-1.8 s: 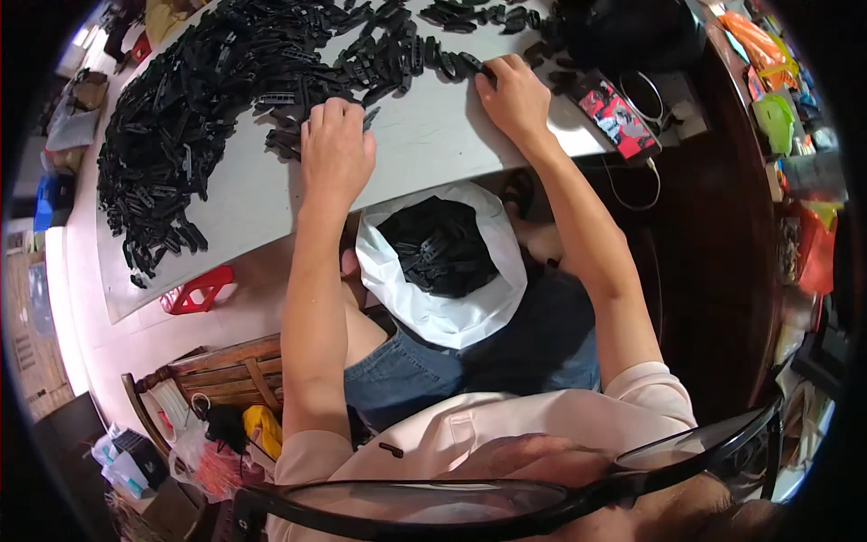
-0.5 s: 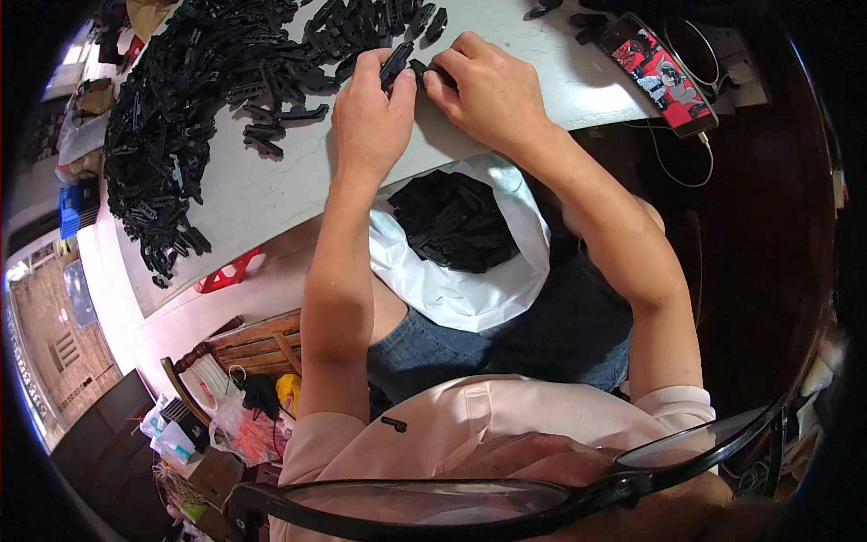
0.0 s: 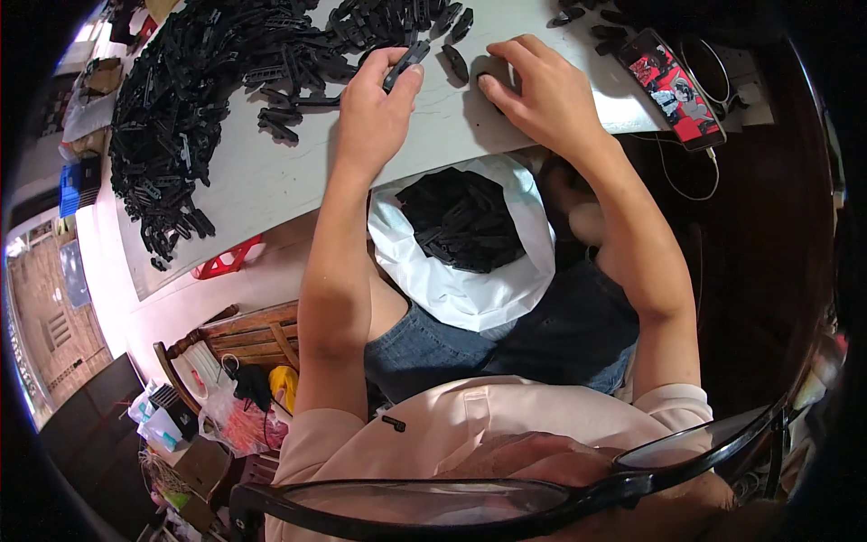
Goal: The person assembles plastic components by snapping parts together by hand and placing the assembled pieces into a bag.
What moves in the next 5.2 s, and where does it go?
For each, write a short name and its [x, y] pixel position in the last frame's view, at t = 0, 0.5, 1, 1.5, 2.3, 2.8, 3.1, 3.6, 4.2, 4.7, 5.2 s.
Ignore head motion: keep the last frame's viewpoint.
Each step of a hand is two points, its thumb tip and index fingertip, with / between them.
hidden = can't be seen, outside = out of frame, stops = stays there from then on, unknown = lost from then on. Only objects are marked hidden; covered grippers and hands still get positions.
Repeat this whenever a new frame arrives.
long black plastic clip part: [406, 64] [409, 62] [412, 60] [457, 77] [454, 125] hidden hidden hidden hidden hidden hidden
short black plastic clip part: [482, 83] [509, 92] [520, 95] [465, 95] [463, 128] hidden hidden hidden hidden hidden hidden
short black plastic clip part: [455, 64] [455, 64] [455, 64] [455, 64] [455, 64] [455, 64] [440, 67] [472, 91] [448, 104] [438, 145] hidden
long black plastic clip part: [316, 102] [316, 102] [316, 102] [316, 102] [316, 102] [322, 107] [326, 110] [392, 86] [435, 111] [431, 144] hidden
left hand: [416, 69]/[412, 61] [421, 70]/[413, 56] [424, 67]/[413, 47] [467, 116]/[456, 80] [459, 144]/[450, 128] [341, 93]/[319, 101] [342, 108]/[319, 116] [400, 97]/[392, 77] [450, 129]/[442, 106] [412, 112]/[410, 104] [340, 88]/[339, 72]
right hand: [483, 72]/[492, 56] [498, 92]/[507, 72] [526, 106]/[542, 91] [481, 105]/[476, 80] [474, 140]/[469, 113] [451, 89]/[467, 65] [446, 84]/[446, 63] [467, 91]/[463, 76] [458, 112]/[453, 98] [460, 144]/[459, 137] [473, 39]/[468, 17]

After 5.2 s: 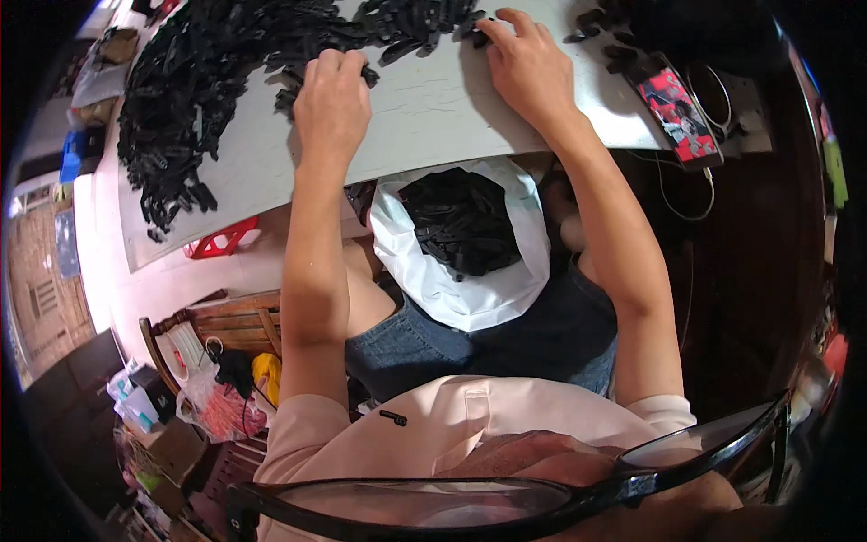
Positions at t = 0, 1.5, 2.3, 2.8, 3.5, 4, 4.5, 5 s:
short black plastic clip part: [481, 35] [470, 69] [454, 91] [455, 93] hidden hidden hidden hidden
long black plastic clip part: hidden [364, 59] [422, 77] [445, 89] hidden hidden hidden hidden
long black plastic clip part: hidden hidden hidden [399, 71] [399, 71] [401, 67] [428, 72] [438, 88]
short black plastic clip part: hidden hidden hidden hidden [464, 23] [464, 52] [450, 96] [446, 94]
left hand: [356, 80]/[357, 64] [362, 65]/[362, 44] [421, 92]/[419, 68] [453, 111]/[445, 87] [396, 80]/[378, 59] [395, 82]/[385, 67] [422, 101]/[415, 75] [439, 117]/[428, 81]
right hand: [488, 45]/[487, 24] [464, 80]/[463, 68] [470, 87]/[461, 83] [460, 99]/[457, 89] [456, 127]/[455, 114] [470, 59]/[470, 41] [456, 100]/[450, 79] [450, 104]/[448, 93]

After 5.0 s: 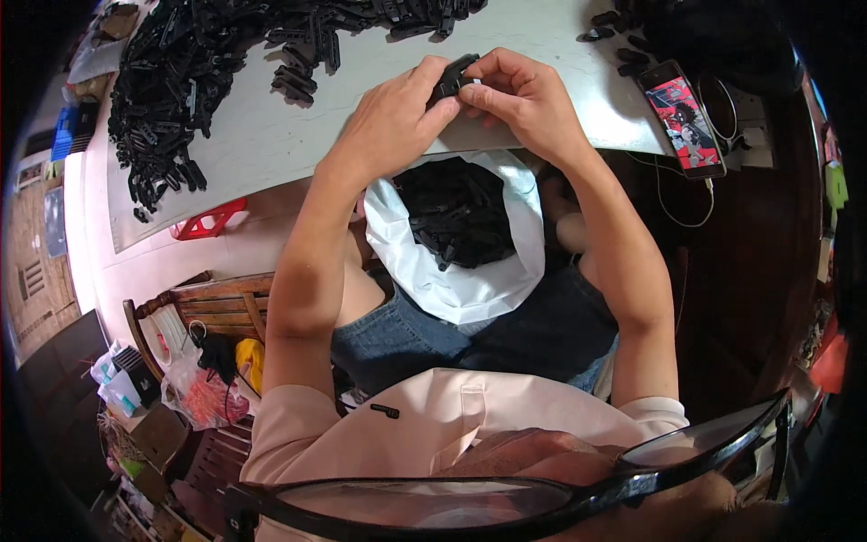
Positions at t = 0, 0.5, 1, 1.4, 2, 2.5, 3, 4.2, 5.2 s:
long black plastic clip part: hidden hidden [334, 57] [365, 68] [334, 56] [384, 46] [425, 64] hidden hidden
short black plastic clip part: hidden hidden hidden hidden [402, 47] [417, 52] [434, 62] hidden hidden
long black plastic clip part: hidden hidden hidden hidden hidden [319, 53] [319, 53] [310, 93] [413, 60]
left hand: [449, 105]/[441, 67] [455, 112]/[454, 92] [323, 65]/[334, 43] [357, 74]/[364, 58] [326, 35]/[334, 33] [390, 61]/[398, 39] [435, 81]/[428, 61] [310, 103]/[303, 85] [389, 82]/[391, 68]
right hand: [463, 93]/[461, 82] [469, 100]/[470, 85] [454, 109]/[456, 97] [447, 48]/[439, 24] [421, 56]/[416, 44] [440, 40]/[433, 48] [442, 61]/[442, 60] [499, 14]/outside [478, 59]/[480, 40]

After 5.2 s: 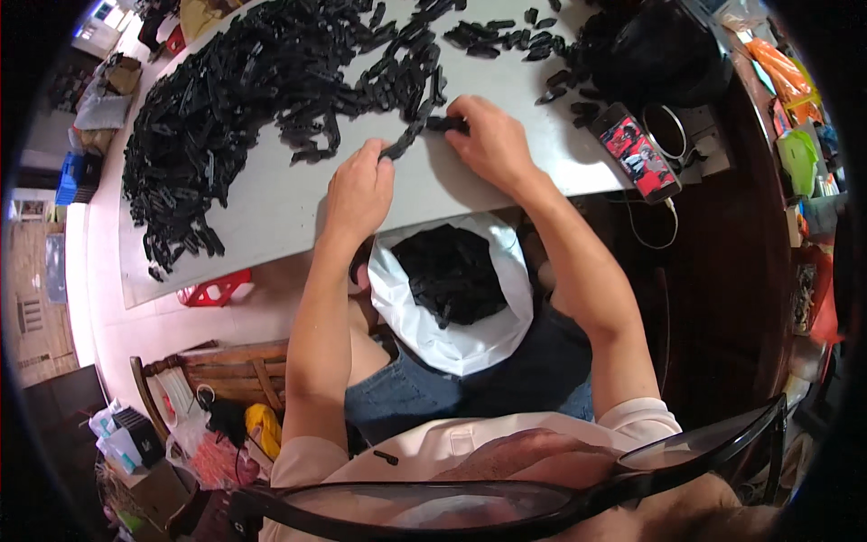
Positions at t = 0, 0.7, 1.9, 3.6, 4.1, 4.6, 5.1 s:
long black plastic clip part: [401, 142] [400, 145] [414, 161] hidden hidden hidden hidden
short black plastic clip part: [457, 125] [455, 116] [426, 160] hidden hidden hidden hidden
small bunch of black plastic parts: [477, 38] hidden hidden hidden [481, 32] [458, 77] [482, 88]
left hand: [383, 161]/[383, 149] [390, 158]/[399, 148] [427, 171]/[423, 169] [434, 136]/[430, 133] [452, 142]/[444, 111] [412, 134]/[403, 115] [418, 143]/[402, 108]
right hand: [454, 135]/[454, 118] [456, 128]/[455, 108] [437, 161]/[432, 159] [512, 358]/[528, 341] [486, 40]/[505, 9] [462, 68]/[469, 52] outside

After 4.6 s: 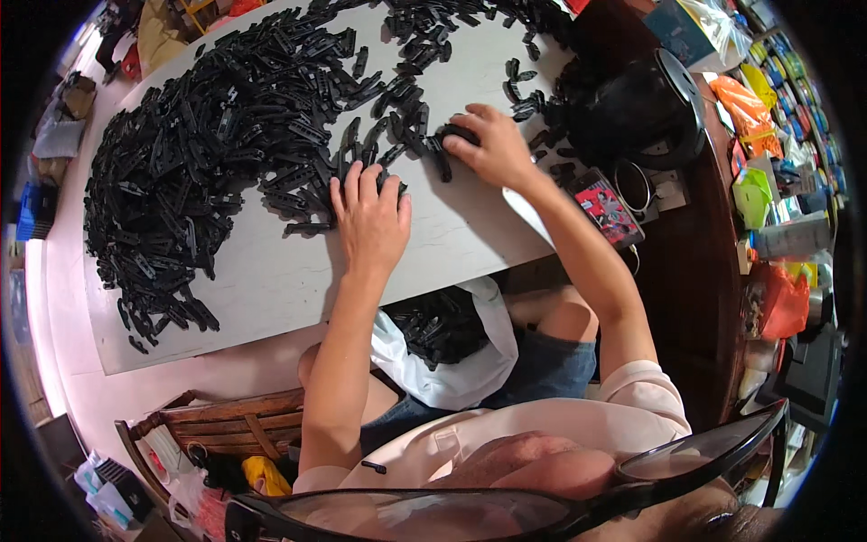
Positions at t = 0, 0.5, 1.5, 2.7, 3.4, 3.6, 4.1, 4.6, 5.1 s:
small bunch of black plastic parts: [450, 144] [474, 156] hidden hidden hidden hidden hidden hidden hidden
large bunch of black plastic parts: [427, 27] [428, 24] [442, 125] [452, 156] [452, 156] [452, 156] hidden hidden hidden
long black plastic clip part: hidden hidden hidden hidden [376, 214] [377, 213] [370, 212] [392, 205] [410, 222]
left hand: [403, 199]/[393, 180] [410, 209]/[393, 174] [400, 209]/[378, 185] [395, 227]/[378, 197] [379, 224]/[369, 207] [381, 221]/[373, 206] [379, 217]/[374, 197] [393, 215]/[393, 205] [408, 233]/[396, 237]
right hand: [449, 128]/[454, 109] outside [424, 96]/[429, 72] [419, 241]/[419, 211] [401, 241]/[396, 224] [402, 240]/[398, 223] [404, 237]/[400, 216] [410, 245]/[417, 229] [417, 255]/[417, 235]

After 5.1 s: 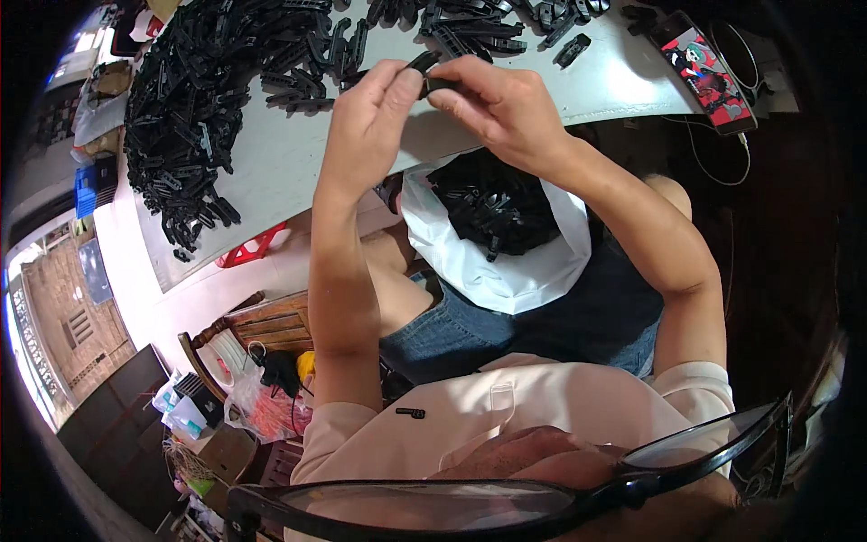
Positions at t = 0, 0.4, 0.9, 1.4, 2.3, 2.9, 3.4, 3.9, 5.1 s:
long black plastic clip part: [421, 64] [427, 102] hidden hidden hidden hidden hidden hidden hidden
long black plastic clip part: hidden hidden [450, 56] [467, 66] [409, 60] [463, 60] [455, 77] hidden hidden
short black plastic clip part: hidden hidden [498, 47] [511, 53] [467, 74] [472, 63] [470, 71] hidden hidden
left hand: [412, 73]/[411, 87] [429, 121]/[435, 112] [435, 103]/[444, 74] [453, 73]/[457, 46] [395, 67]/[400, 61] [447, 64]/[466, 61] [463, 87]/[473, 83] [357, 75]/[351, 65] [359, 78]/[361, 62]
right hand: [432, 102]/[434, 80] [440, 109]/[440, 94] [479, 164]/[483, 145] [511, 60]/[518, 45] [455, 74]/[462, 64] [475, 61]/[471, 69] [474, 74]/[476, 72] [469, 136]/[478, 120] [429, 112]/[408, 94]

